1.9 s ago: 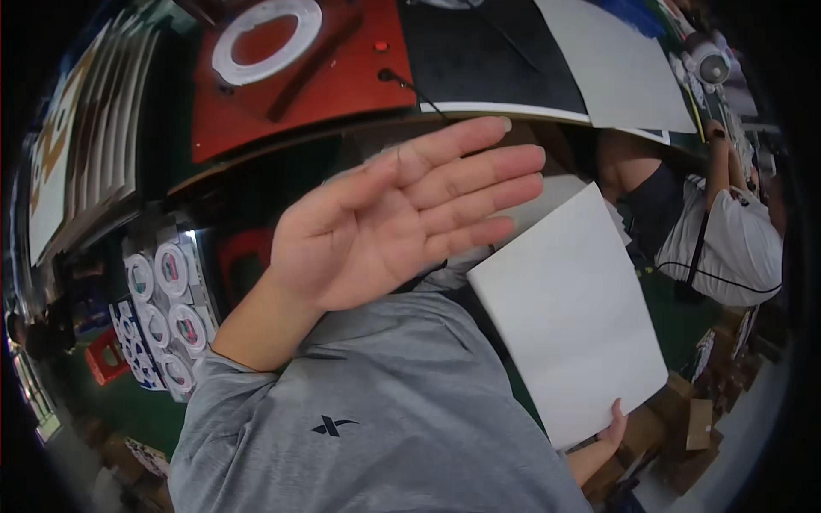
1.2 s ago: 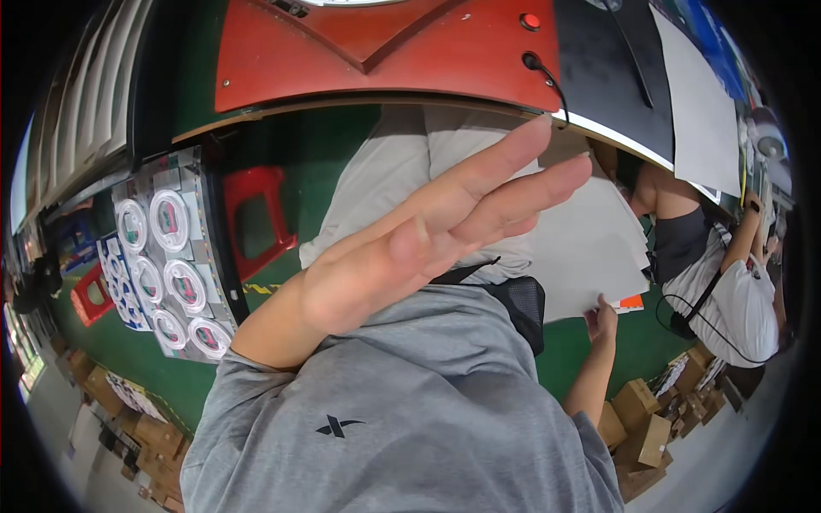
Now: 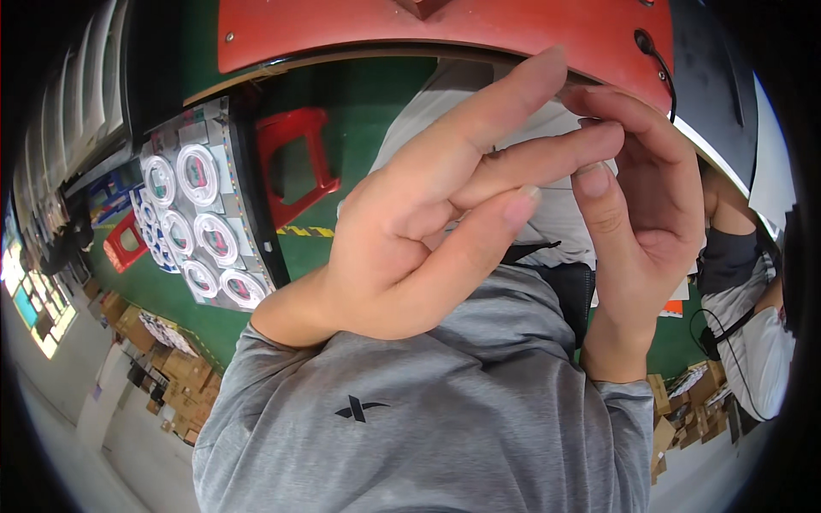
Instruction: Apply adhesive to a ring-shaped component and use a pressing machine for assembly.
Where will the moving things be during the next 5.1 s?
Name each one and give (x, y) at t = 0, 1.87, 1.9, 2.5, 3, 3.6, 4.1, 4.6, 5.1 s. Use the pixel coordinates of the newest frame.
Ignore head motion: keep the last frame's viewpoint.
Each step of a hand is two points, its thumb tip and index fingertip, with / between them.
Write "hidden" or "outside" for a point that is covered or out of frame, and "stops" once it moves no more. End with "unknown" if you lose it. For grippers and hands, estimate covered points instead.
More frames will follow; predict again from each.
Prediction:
left hand: (502, 215)/(529, 42) (500, 192)/(514, 63) (501, 191)/(516, 63) (482, 168)/(519, 73) (438, 231)/(452, 103) unknown
right hand: (582, 167)/(600, 94) (584, 177)/(587, 98) (584, 176)/(586, 99) (583, 174)/(577, 107) (560, 196)/(566, 137) (426, 208)/(415, 202) (384, 188)/(376, 180) unknown

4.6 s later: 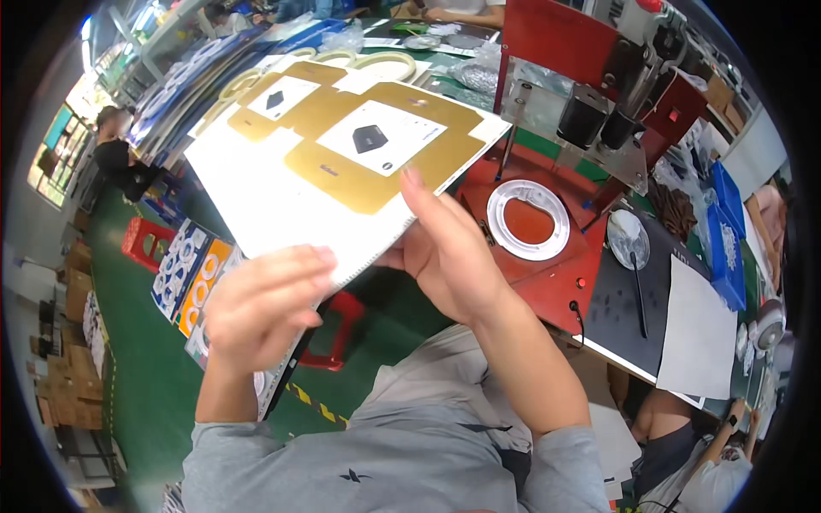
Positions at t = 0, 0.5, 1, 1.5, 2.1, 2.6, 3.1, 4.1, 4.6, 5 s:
gold and white printed cardboard sheet: (333, 154) (527, 287) (557, 507) (571, 434) (587, 397) stops
cream toothed ring with metal clasp: hidden hidden hidden (277, 159) (549, 343) (565, 344) (531, 314) (529, 353) (559, 324) (538, 335)
black toothbrush: (639, 295) (639, 295) (639, 295) (639, 295) (639, 295) (639, 295) (639, 295) (657, 266) (616, 314) (564, 292)
left hand: (313, 307)/(310, 266) (185, 151)/(196, 119) (285, 100)/(311, 91) (304, 107)/(317, 91) (506, 338)/(515, 305) (495, 349)/(505, 317) (483, 315)/(492, 290) (470, 311)/(498, 293) (511, 287)/(529, 262) (473, 281)/(507, 261)
right hand: (401, 189)/(374, 178) (628, 432)/(638, 419) outside (566, 486)/(570, 490) (570, 355)/(565, 347) (587, 350)/(594, 336) (641, 306)/(650, 304) (665, 296)/(660, 293) (635, 343)/(636, 324) (608, 334)/(606, 309)

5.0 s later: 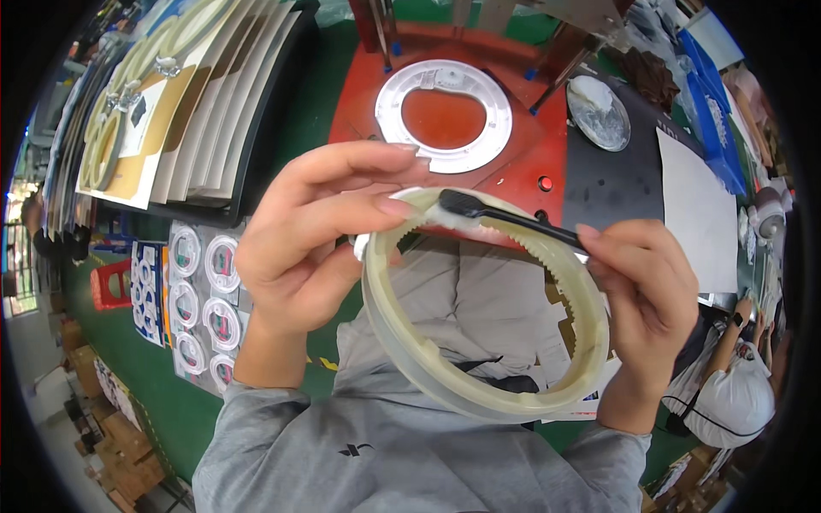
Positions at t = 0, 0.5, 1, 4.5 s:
cream toothed ring with metal clasp: (485, 305) (487, 331) (430, 286) (457, 87)
black toothbrush: (520, 222) (574, 348) (639, 166) (626, 178)
left hand: (370, 237)/(400, 205) (434, 326)/(461, 307) (336, 254)/(358, 224) (475, 129)/(461, 96)
right hand: (600, 266)/(593, 235) (626, 366)/(626, 334) (645, 198)/(645, 186) unknown

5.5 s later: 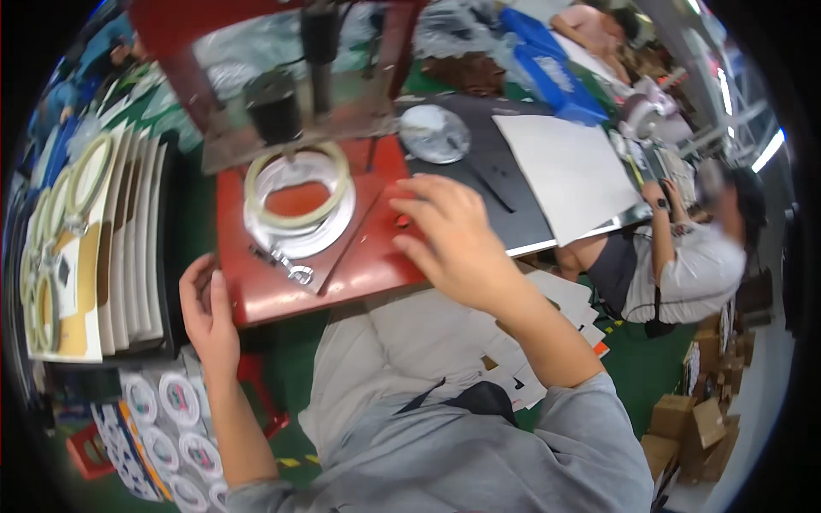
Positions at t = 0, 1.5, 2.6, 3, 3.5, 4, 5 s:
cream toothed ring with metal clasp: (296, 183) (308, 177) (336, 179) (342, 177) (354, 172) (373, 184) (282, 194)
white plastic ring housing: (299, 208) (299, 208) (299, 208) (299, 208) (299, 208) (331, 201) (286, 199)
left hand: (215, 275)/(208, 256) (278, 248)/(274, 239) (278, 272)/(275, 241) (269, 226)/(258, 213) (256, 210)/(256, 193) (272, 207)/(268, 192) (258, 200)/(247, 197)
right hand: (406, 245)/(403, 210) (337, 217)/(321, 206) (334, 236)/(320, 222) (324, 237)/(314, 226) (331, 239)/(311, 222) (314, 189)/(328, 145) unknown

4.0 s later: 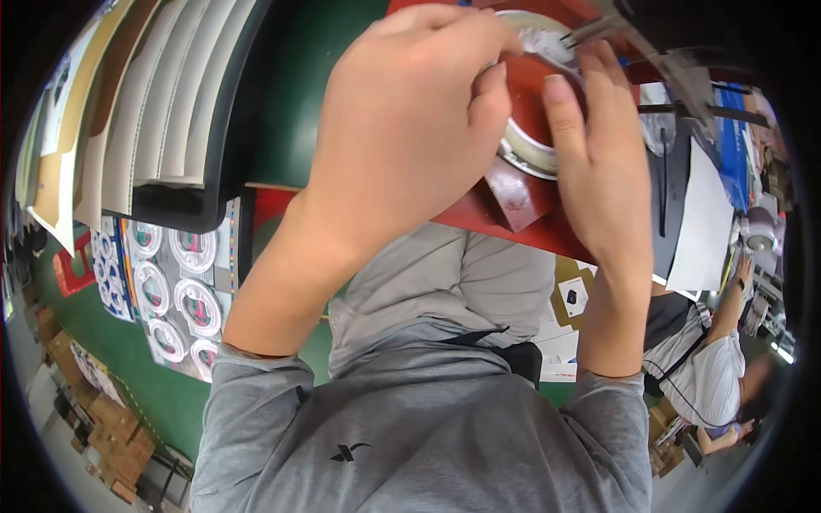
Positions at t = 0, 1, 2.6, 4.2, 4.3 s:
cream toothed ring with metal clasp: (532, 92) (420, 40) (718, 258) hidden hidden
white plastic ring housing: (532, 100) (470, 58) (716, 259) hidden hidden
left hand: (500, 70)/(509, 47) (464, 42)/(437, 28) outside outside outside

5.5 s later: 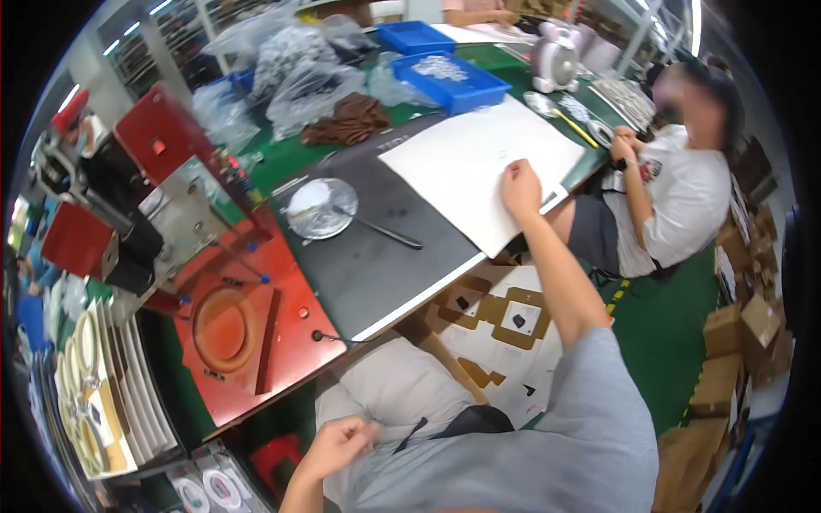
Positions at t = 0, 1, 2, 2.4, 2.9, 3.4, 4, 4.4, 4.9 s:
white plastic ring housing: hidden hidden hidden hidden hidden (257, 504) (210, 353) (225, 366) (227, 333)
left hand: (372, 433)/(361, 446) (308, 430)/(314, 424) (258, 510)/(240, 510) (247, 503)/(227, 504) (244, 495)/(223, 491) outside/(223, 506) (189, 398)/(193, 377) (207, 394)/(195, 374) (218, 371)/(204, 349)
right hand: (503, 167)/(506, 166) (452, 149)/(450, 146) (435, 161)/(442, 165) (434, 175)/(442, 164) (433, 181)/(437, 176) (443, 177)/(445, 166) (447, 185)/(447, 171) (456, 189)/(453, 175) (456, 178)/(454, 165)

